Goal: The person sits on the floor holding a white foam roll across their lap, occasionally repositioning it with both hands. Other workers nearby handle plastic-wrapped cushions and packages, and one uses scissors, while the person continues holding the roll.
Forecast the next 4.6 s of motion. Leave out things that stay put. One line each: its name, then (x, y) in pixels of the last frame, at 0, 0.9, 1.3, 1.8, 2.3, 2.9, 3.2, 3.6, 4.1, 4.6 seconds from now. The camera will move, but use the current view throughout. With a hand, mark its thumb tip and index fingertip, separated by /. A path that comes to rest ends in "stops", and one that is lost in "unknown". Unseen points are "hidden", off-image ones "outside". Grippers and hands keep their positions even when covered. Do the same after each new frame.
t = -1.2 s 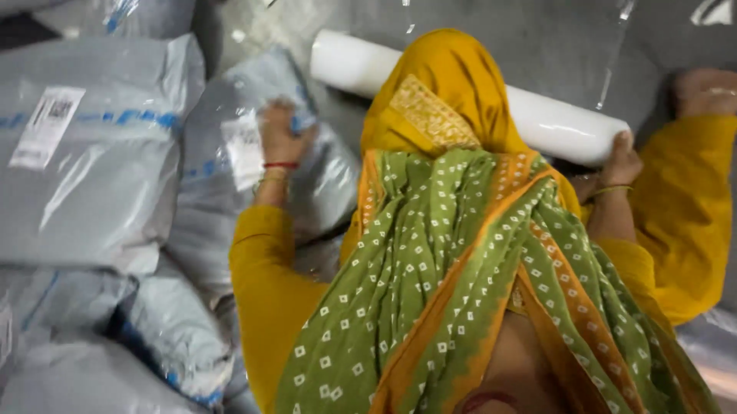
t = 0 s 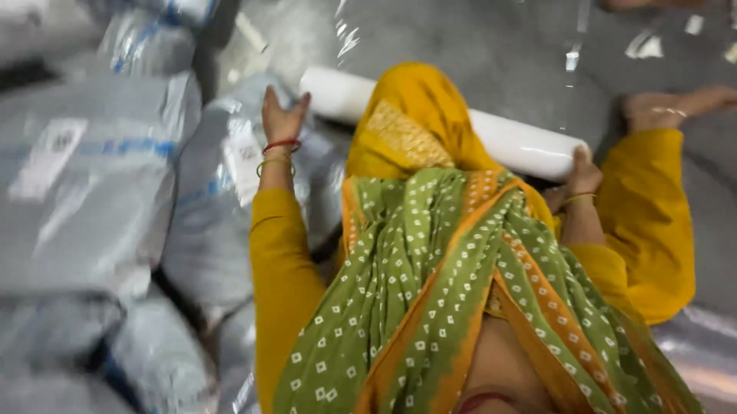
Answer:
white roll of plastic wrap: (444, 127) (440, 155) (437, 155) (439, 154) (439, 154) (439, 154) (439, 153) (438, 150) (441, 152) (439, 140)
grey mailer package with label: (240, 190) (240, 190) (240, 190) (240, 190) (240, 190) (240, 190) (240, 190) (240, 190) (240, 190) (240, 213)
left hand: (312, 102)/(275, 85) (317, 113)/(304, 126) (314, 113)/(303, 126) (318, 113)/(306, 126) (315, 114)/(304, 128) (313, 114)/(304, 127) (312, 115)/(303, 127) (296, 121)/(303, 130) (293, 122)/(306, 132) (329, 173)/(299, 144)
right hand: (579, 145)/(577, 160) (567, 169)/(562, 174) (569, 171)/(564, 178) (573, 171)/(569, 176) (574, 172)/(567, 173) (573, 171)/(567, 174) (573, 170)/(567, 173) (576, 167)/(565, 175) (579, 171)/(567, 178) (563, 159)/(564, 176)

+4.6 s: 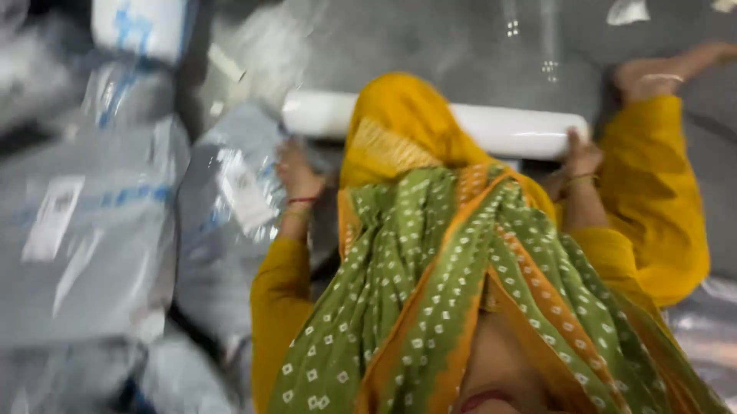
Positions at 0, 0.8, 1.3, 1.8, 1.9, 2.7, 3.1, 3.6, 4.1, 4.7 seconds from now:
white roll of plastic wrap: (438, 125) (461, 102) (455, 88) (445, 29) (452, 24) (446, 45) (432, 91) (437, 102) (434, 132) (430, 147)
grey mailer package with label: (236, 213) (228, 127) outside (80, 360) (80, 360) hidden hidden hidden hidden hidden
left hand: (328, 169)/(295, 144) (186, 142)/(185, 145) outside (237, 56)/(222, 57) (283, 27)/(261, 25) outside/(284, 1) (278, 77)/(291, 91) (279, 91)/(294, 104) (292, 111)/(300, 133) (298, 119)/(296, 136)
right hand: (568, 130)/(571, 147) (585, 100)/(586, 107) (580, 84)/(581, 94) (553, 82)/(560, 79) (556, 81)/(565, 76) (599, 85)/(589, 106) (585, 87)/(575, 102) (591, 99)/(578, 111) (570, 117)/(569, 138) (565, 136)/(569, 153)

